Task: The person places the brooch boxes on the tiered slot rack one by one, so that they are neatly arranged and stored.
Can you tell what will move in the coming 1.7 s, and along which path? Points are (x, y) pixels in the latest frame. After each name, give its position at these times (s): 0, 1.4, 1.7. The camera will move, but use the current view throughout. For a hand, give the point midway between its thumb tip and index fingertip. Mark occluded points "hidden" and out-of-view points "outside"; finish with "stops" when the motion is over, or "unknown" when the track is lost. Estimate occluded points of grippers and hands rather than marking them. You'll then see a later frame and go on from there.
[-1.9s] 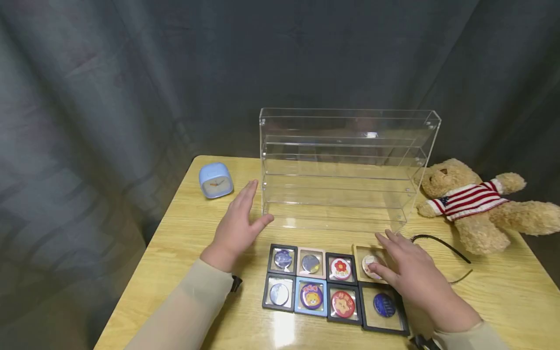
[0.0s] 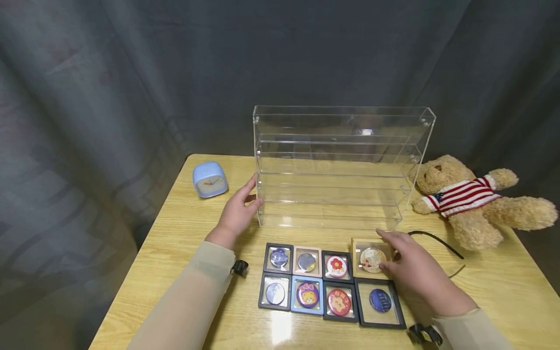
yellow brooch box: (372, 259) (388, 212) (393, 186)
right hand: (384, 249) (410, 206) (419, 180)

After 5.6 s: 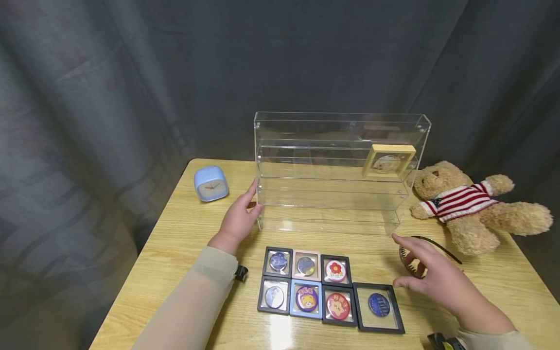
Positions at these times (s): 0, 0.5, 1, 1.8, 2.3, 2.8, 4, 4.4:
large black box with blue brooch: (378, 307) (378, 307) (379, 307) (379, 300) (381, 298) (382, 298) (376, 207) hidden
right hand: (398, 262) (394, 298) (395, 307) (398, 302) (400, 297) (401, 292) (401, 199) unknown

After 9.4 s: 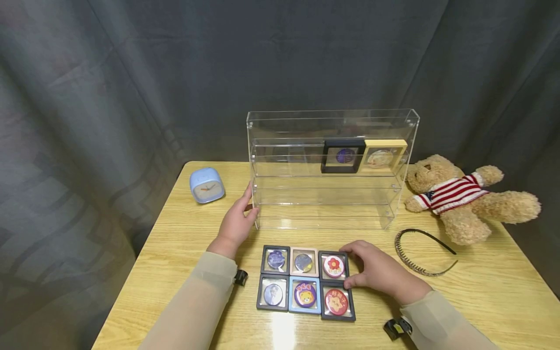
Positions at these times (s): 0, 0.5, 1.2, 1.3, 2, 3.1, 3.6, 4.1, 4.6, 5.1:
black box with white and red flower brooch: (333, 265) (335, 266) (339, 256) (343, 250) (369, 203) (382, 180) (380, 187) (378, 189) stops
right hand: (346, 271) (346, 268) (353, 253) (357, 246) (388, 199) (402, 173) (397, 178) (396, 181) (395, 183) (395, 189)

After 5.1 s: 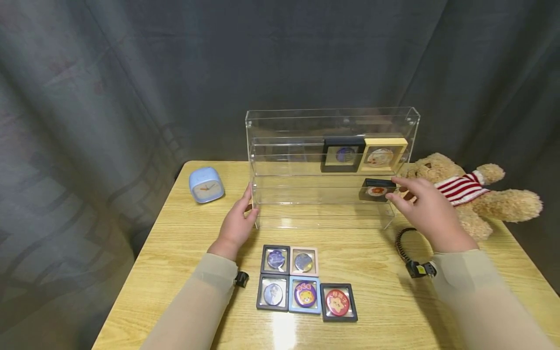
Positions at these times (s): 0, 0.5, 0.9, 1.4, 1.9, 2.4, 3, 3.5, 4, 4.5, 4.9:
black box with red brooch: (339, 302) (339, 302) (339, 302) (338, 302) (342, 294) (350, 263) (356, 247) (359, 233) (351, 227) (354, 215) (358, 191)
right hand: (395, 188) (370, 225) (348, 276) (344, 302) (345, 298) (355, 267) (362, 250) (364, 235) (360, 224) (365, 205) (370, 182)

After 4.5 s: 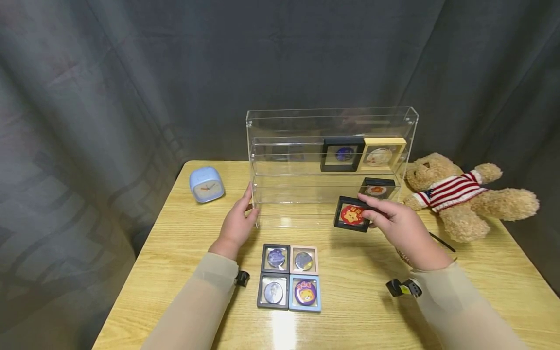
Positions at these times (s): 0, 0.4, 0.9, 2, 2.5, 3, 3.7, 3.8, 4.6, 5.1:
black box with red brooch: (353, 214) (357, 190) (358, 174) (352, 186) stops
right hand: (364, 204) (370, 182) (374, 167) (365, 179) (366, 184) (364, 185) (342, 207) (337, 213) (314, 256) (314, 265)

